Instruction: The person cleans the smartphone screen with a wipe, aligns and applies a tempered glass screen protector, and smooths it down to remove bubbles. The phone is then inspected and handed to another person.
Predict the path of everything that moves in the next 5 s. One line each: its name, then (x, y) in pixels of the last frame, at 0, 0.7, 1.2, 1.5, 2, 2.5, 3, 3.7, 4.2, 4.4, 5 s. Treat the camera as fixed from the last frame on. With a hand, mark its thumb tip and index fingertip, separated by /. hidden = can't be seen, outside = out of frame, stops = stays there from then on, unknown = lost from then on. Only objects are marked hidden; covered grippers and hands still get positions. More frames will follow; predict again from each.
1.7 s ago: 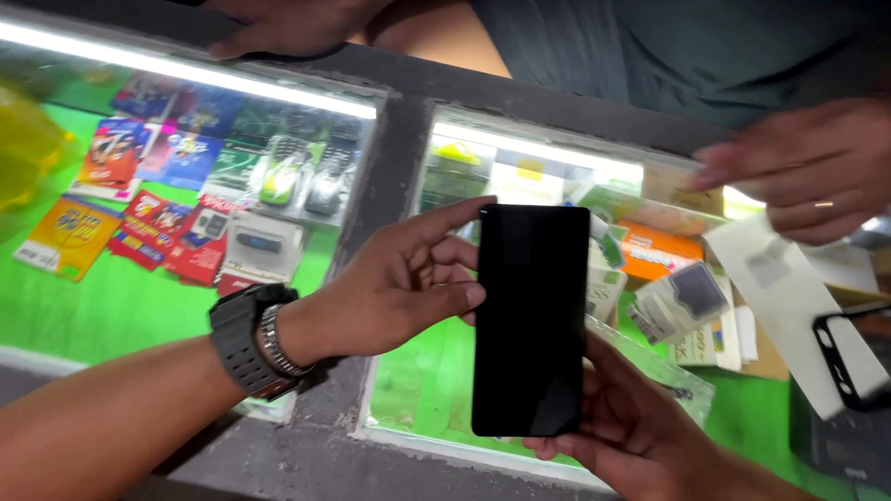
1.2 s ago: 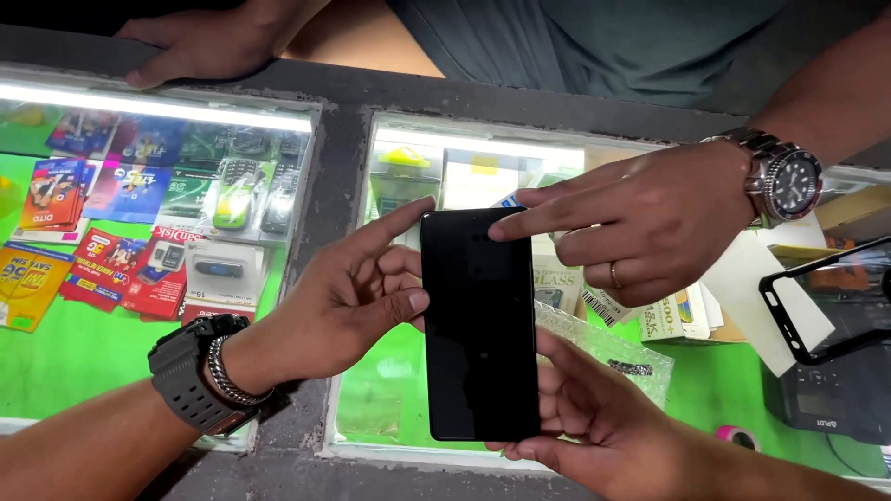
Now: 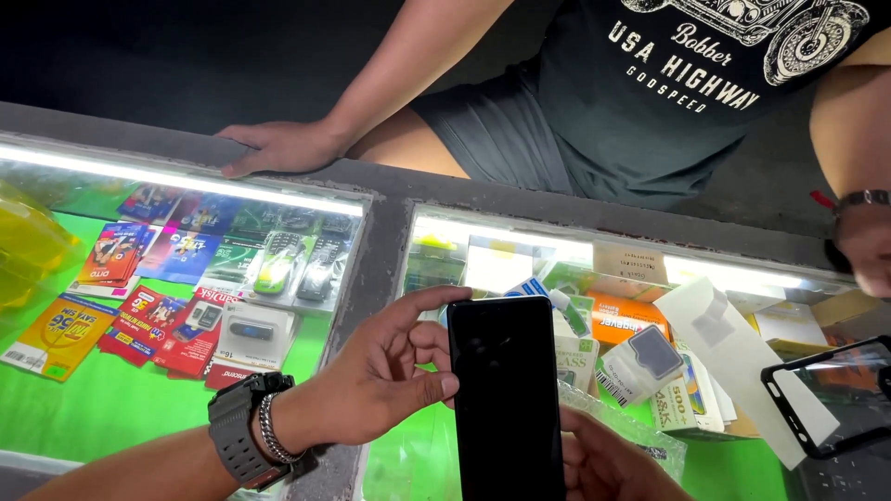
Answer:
black smartphone: (505, 404) (504, 423) (640, 365) (668, 345) (578, 399) (578, 403) (576, 410) (560, 413) (554, 418) (536, 421) (569, 415)
left hand: (457, 383)/(470, 293) (462, 338)/(459, 359) (511, 402)/(530, 345) (508, 442)/(517, 385) (486, 434)/(519, 334) (499, 451)/(519, 328) (500, 434)/(519, 341) (482, 445)/(504, 344) (457, 450)/(491, 352) (452, 453)/(489, 351) (474, 450)/(505, 351)
right hand: (563, 425)/(523, 406) (582, 449)/(546, 395) (667, 451)/(664, 330) (681, 427)/(696, 317) (614, 453)/(588, 359) (636, 493)/(624, 356) (659, 494)/(646, 390) (644, 495)/(628, 388) (655, 493)/(640, 394) (674, 492)/(644, 386) (668, 428)/(667, 426)

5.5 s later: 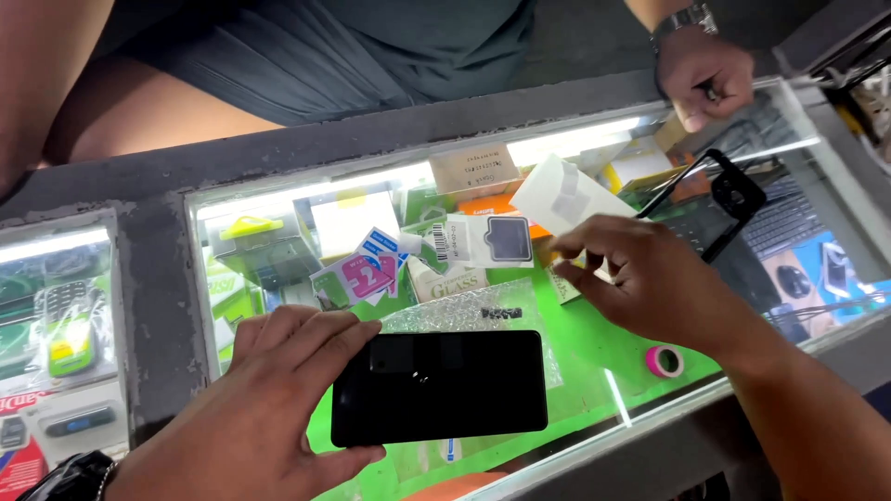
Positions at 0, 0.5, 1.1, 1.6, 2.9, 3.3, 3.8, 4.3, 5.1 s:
black smartphone: (439, 387) (405, 444) (409, 426) (403, 433) (406, 409) (449, 371) (671, 229) (665, 213) (659, 217)
bubble wrap sleeve: (466, 327) (443, 396) (430, 444) stops
small clear tape strip: (569, 180) (569, 180) (569, 180) (600, 185) (507, 348) (503, 343) hidden hidden hidden
left hand: (382, 457)/(375, 329) outside/(367, 376) (336, 477)/(362, 367) (329, 474)/(364, 361) (332, 480)/(358, 350) (379, 484)/(369, 284) (363, 423)/(373, 341) (371, 430)/(381, 330) (381, 397)/(383, 327)
right hand: (560, 271)/(551, 260) (522, 415)/(531, 414) (572, 257)/(566, 255) (577, 186)/(583, 183) (503, 422)/(492, 339) (481, 439)/(457, 334) (754, 302)/(580, 287) (799, 229)/(574, 268) (776, 216)/(574, 270)

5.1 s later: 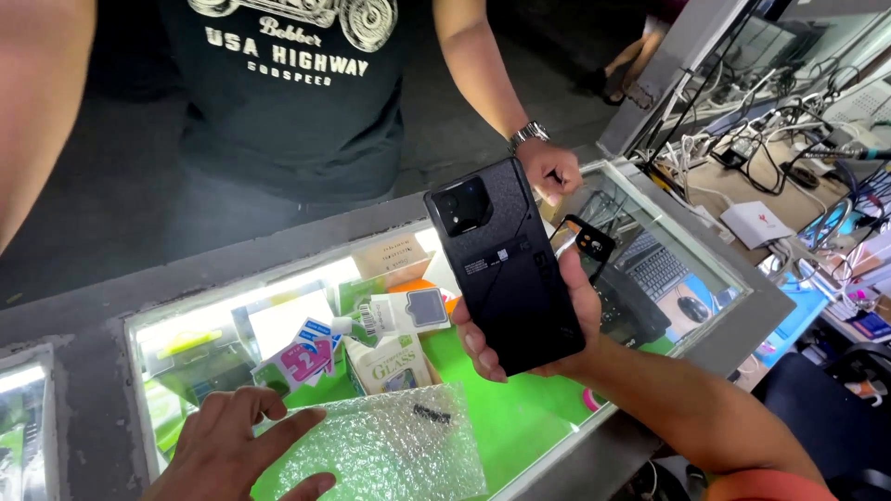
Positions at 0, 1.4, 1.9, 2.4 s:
black smartphone: (505, 267) (501, 269) (501, 277) (494, 295)
left hand: (325, 483)/(320, 412) (324, 483)/(321, 413) outside/(323, 413) outside/(323, 415)
right hand: (574, 253)/(458, 317) (558, 266)/(460, 315) (558, 272)/(457, 324) (555, 289)/(449, 346)

